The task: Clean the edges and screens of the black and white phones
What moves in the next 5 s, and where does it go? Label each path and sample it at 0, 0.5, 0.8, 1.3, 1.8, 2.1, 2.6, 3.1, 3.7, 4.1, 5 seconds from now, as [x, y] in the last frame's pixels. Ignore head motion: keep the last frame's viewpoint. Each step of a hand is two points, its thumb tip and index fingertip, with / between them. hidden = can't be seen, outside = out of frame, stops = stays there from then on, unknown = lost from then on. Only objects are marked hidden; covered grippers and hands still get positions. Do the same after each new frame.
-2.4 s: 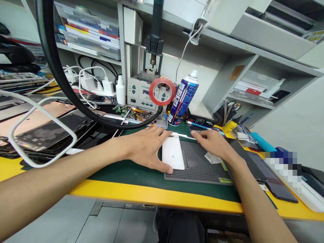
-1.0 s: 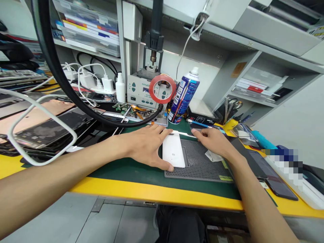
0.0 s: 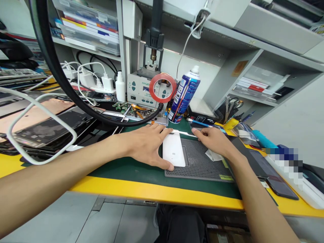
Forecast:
white toothbrush: [187, 134] [186, 139] [188, 134] [186, 140] [184, 142] [186, 139] [186, 143] [187, 141] stops
right hand: [192, 129]/[202, 143] [192, 134]/[204, 145] [193, 130]/[206, 141] [191, 134]/[204, 144] [190, 136]/[203, 145] [192, 133]/[204, 142] [194, 137]/[207, 145] [194, 134]/[210, 141] stops

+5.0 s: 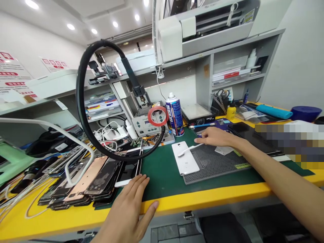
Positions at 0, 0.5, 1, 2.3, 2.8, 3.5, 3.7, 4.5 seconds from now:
left hand: [155, 204]/[150, 179] [148, 216]/[147, 200] [106, 210]/[101, 213] [108, 184]/[94, 181] [107, 175]/[89, 175] [112, 174]/[91, 174] [113, 173]/[92, 173] [117, 174]/[97, 172]

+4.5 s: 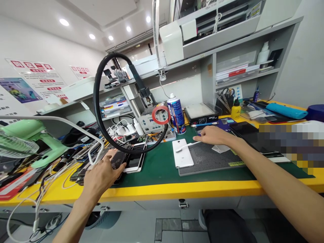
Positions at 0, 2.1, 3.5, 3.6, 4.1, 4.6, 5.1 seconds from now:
white toothbrush: [190, 144] [190, 144] [196, 151] [197, 152] [200, 153] [199, 142] [200, 142]
right hand: [194, 138]/[208, 138] [194, 138]/[208, 136] [200, 138]/[207, 137] [201, 139]/[208, 138] [202, 138]/[207, 138] [199, 126]/[207, 131] [201, 123]/[210, 130]

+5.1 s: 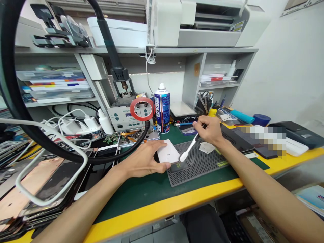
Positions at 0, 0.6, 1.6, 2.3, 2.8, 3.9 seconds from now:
white toothbrush: [192, 144] [192, 142] [190, 142] [186, 146] [192, 139] [189, 124]
left hand: [169, 166]/[169, 144] [169, 157]/[169, 144] [170, 155]/[168, 143] [171, 158]/[168, 143] [171, 165]/[168, 144] [173, 176]/[169, 146]
right hand: [194, 123]/[203, 130] [198, 121]/[207, 129] [199, 121]/[206, 129] [194, 124]/[202, 131] [200, 122]/[205, 127] [196, 123]/[197, 128]

